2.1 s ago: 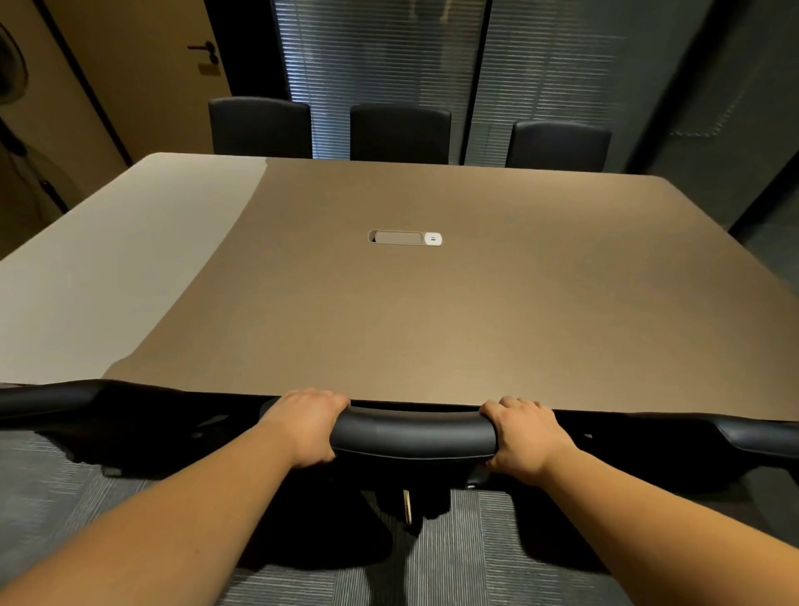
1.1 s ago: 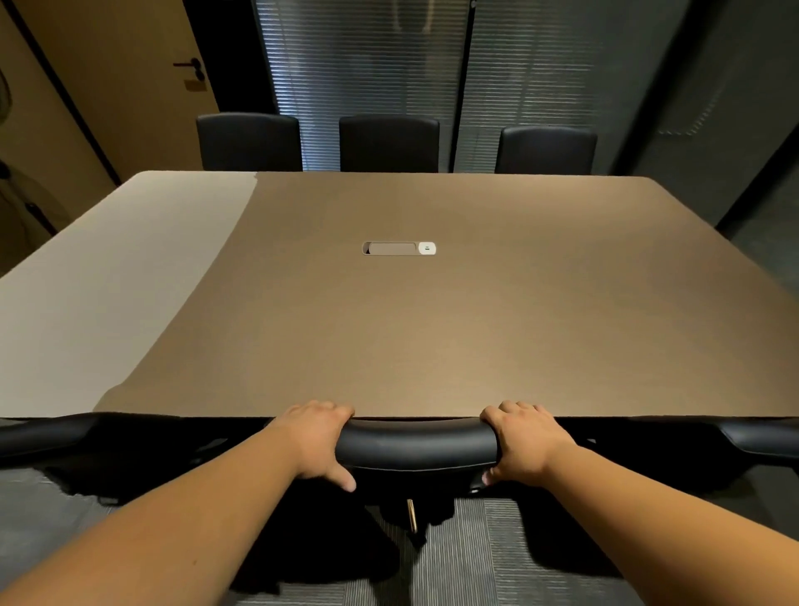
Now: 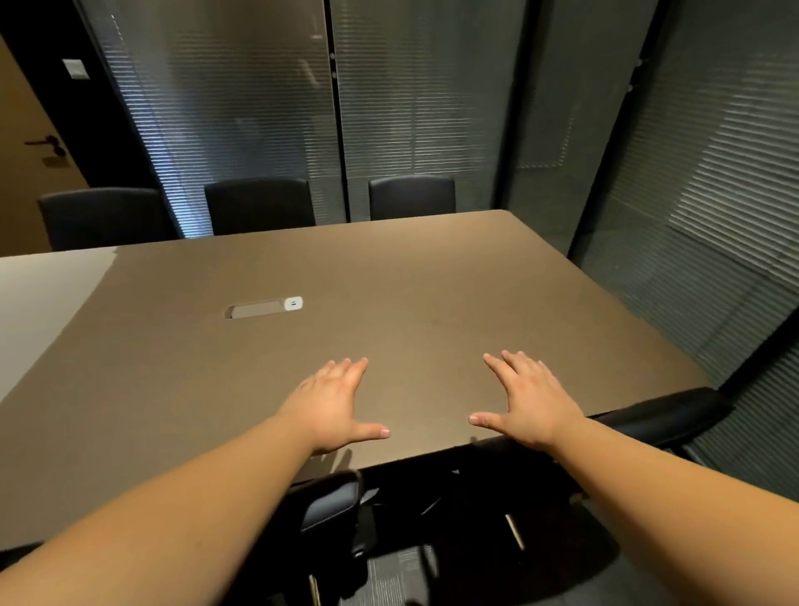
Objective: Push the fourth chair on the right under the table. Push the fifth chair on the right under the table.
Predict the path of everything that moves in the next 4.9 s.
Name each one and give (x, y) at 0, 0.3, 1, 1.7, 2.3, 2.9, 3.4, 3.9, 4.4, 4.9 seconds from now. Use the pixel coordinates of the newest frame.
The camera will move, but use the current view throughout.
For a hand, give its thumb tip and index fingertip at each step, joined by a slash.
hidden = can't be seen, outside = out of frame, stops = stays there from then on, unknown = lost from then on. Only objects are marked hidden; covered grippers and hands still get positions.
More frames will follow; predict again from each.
black leather office chair: (649, 431) (649, 431) (649, 431) (569, 464) (566, 470) (558, 461) (557, 458) (557, 458) hidden hidden
left hand: (390, 431)/(363, 355) (464, 429)/(424, 356) (587, 464)/(537, 390) (589, 469)/(573, 440) (580, 481)/(566, 452) (570, 473)/(549, 437) (616, 409)/(560, 348) (674, 312)/(624, 254) (763, 227)/(718, 178) (713, 173)/(675, 130)
right hand: (468, 413)/(487, 350) (549, 404)/(553, 345) (649, 428)/(626, 372) (685, 444)/(656, 409) (682, 454)/(656, 424) (668, 446)/(644, 413) (661, 392)/(640, 338) (721, 302)/(714, 251) (793, 219)/(783, 176) (742, 170)/(737, 134)

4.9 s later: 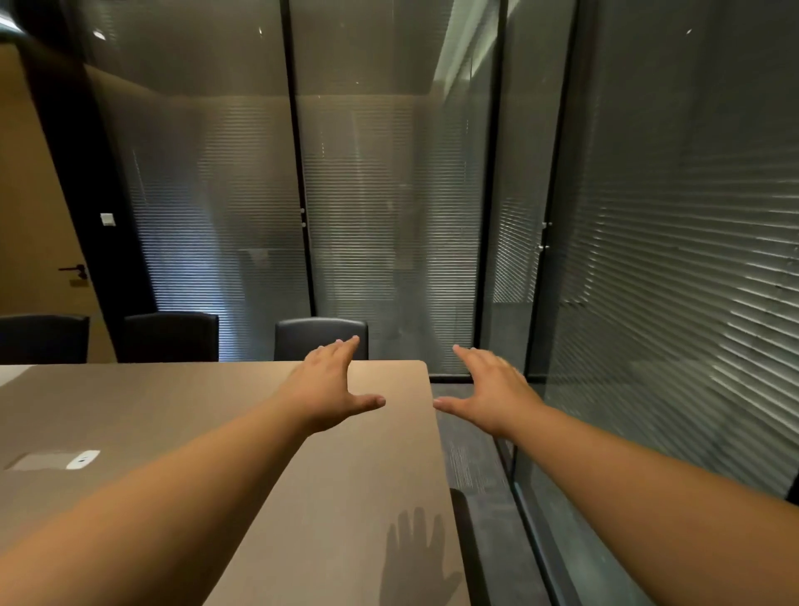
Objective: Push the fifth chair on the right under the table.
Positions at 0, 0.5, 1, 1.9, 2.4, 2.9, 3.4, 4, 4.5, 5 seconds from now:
left hand: (385, 397)/(354, 331) (391, 343)/(359, 299) (359, 339)/(324, 308) (339, 324)/(302, 309) (356, 318)/(324, 303) (345, 310)/(315, 301) (354, 302)/(327, 293) (340, 304)/(315, 301) (346, 308)/(323, 308) (346, 310)/(325, 311)
right hand: (431, 396)/(456, 339) (420, 337)/(431, 301) (385, 322)/(385, 293) (352, 311)/(341, 291) (368, 306)/(357, 287) (354, 297)/(341, 283) (359, 293)/(344, 280) (338, 294)/(320, 285) (338, 299)/(318, 293) (335, 301)/(313, 295)

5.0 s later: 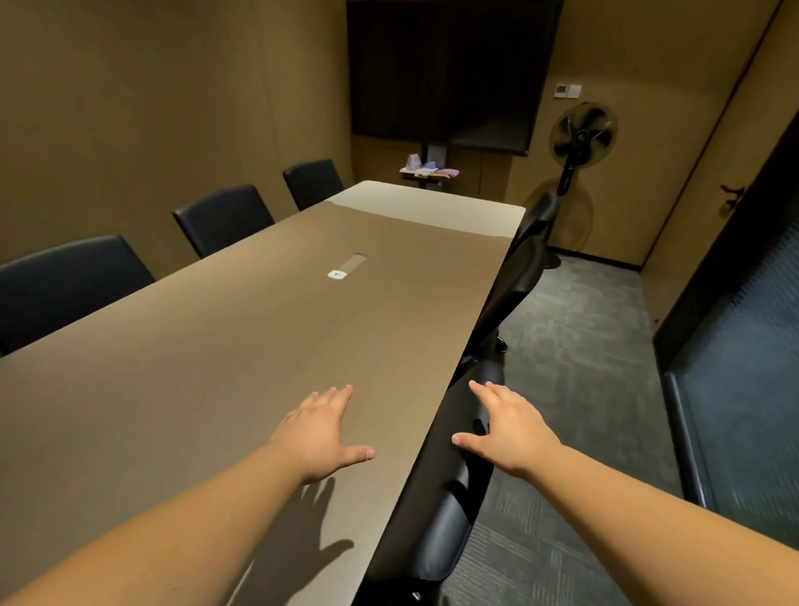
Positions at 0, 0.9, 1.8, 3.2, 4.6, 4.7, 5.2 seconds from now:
black leather office chair: (443, 481) (443, 481) (455, 471) (471, 467) (452, 459) (452, 461) (447, 469)
left hand: (374, 449)/(347, 380) (494, 520)/(435, 464) (482, 507)/(440, 500) (502, 505)/(462, 507) (488, 476)/(443, 495) (488, 480)/(445, 497) (482, 488)/(436, 504)
right hand: (452, 434)/(474, 376) (498, 456)/(471, 399) (501, 440)/(465, 416) (518, 429)/(485, 405) (497, 422)/(469, 398) (499, 424)/(470, 400) (495, 431)/(465, 405)

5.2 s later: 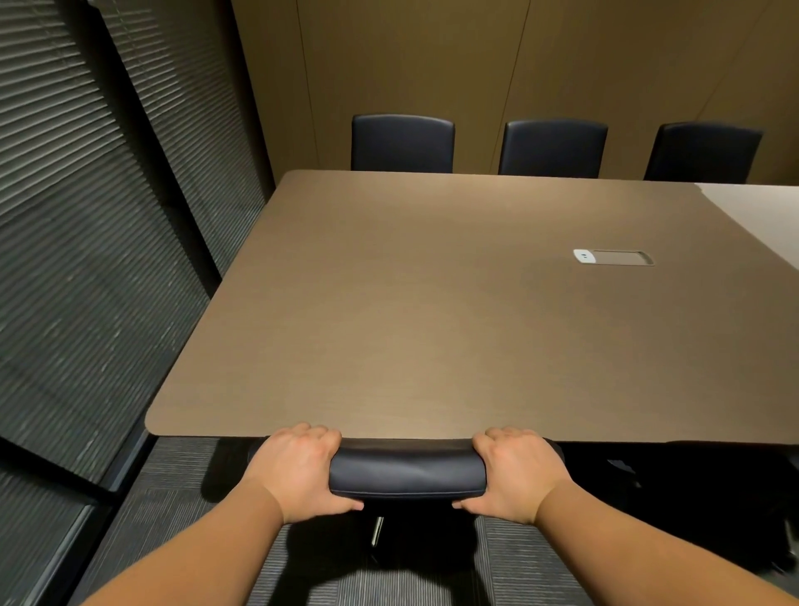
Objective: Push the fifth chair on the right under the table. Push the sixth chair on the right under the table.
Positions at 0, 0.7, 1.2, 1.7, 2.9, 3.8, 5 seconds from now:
black leather office chair: (407, 475) (448, 475) stops
black leather office chair: (747, 477) (747, 477) (747, 477) (747, 477) (747, 477) (672, 467) (714, 486)
left hand: (362, 504)/(330, 457) (458, 405)/(418, 318) (566, 364)/(521, 266) (741, 365)/(683, 274) outside outside outside
right hand: (455, 504)/(479, 454) (520, 422)/(541, 343) (633, 391)/(672, 310) outside outside outside outside

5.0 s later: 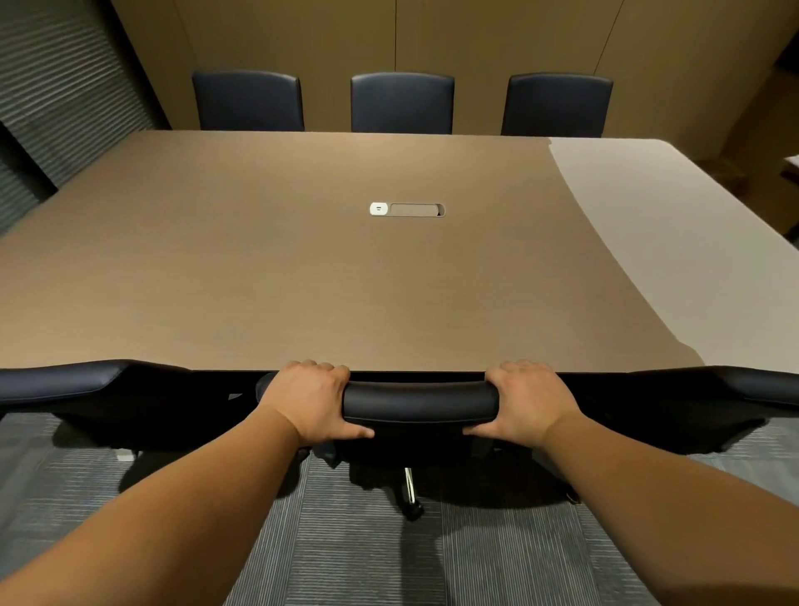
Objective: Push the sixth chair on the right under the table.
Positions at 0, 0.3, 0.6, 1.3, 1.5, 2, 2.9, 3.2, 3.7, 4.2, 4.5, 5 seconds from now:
black leather office chair: (418, 415) (413, 400) stops
black leather office chair: (743, 400) (743, 400) (743, 400) (743, 400) (743, 400) (743, 400) (743, 400) (743, 400) (743, 400) (756, 405) (761, 411) (749, 424)
left hand: (371, 432)/(339, 386) (366, 412)/(334, 372) (366, 407)/(336, 368) (388, 370)/(360, 287) (401, 343)/(371, 253) (564, 323)/(528, 226) outside/(767, 217) outside/(766, 221) outside outside outside outside/(779, 404)
right hand: (463, 430)/(489, 393) (455, 410)/(482, 377) (455, 406)/(481, 373) (447, 372)/(480, 298) (463, 352)/(506, 272) (636, 343)/(680, 264) outside outside outside outside outside outside

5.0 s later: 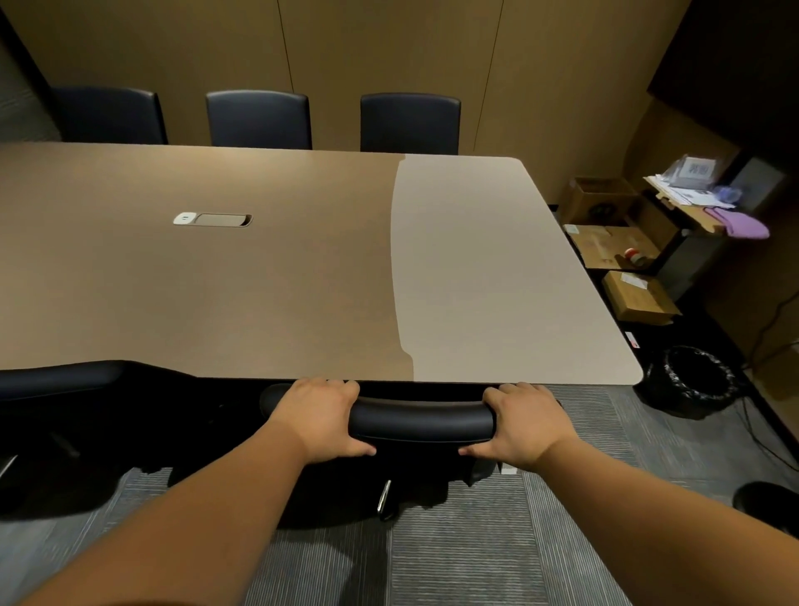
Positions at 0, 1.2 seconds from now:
black leather office chair: (416, 432) (408, 413)
left hand: (375, 451)/(350, 409) (368, 425)/(340, 391)
right hand: (461, 449)/(486, 411) (450, 421)/(477, 391)

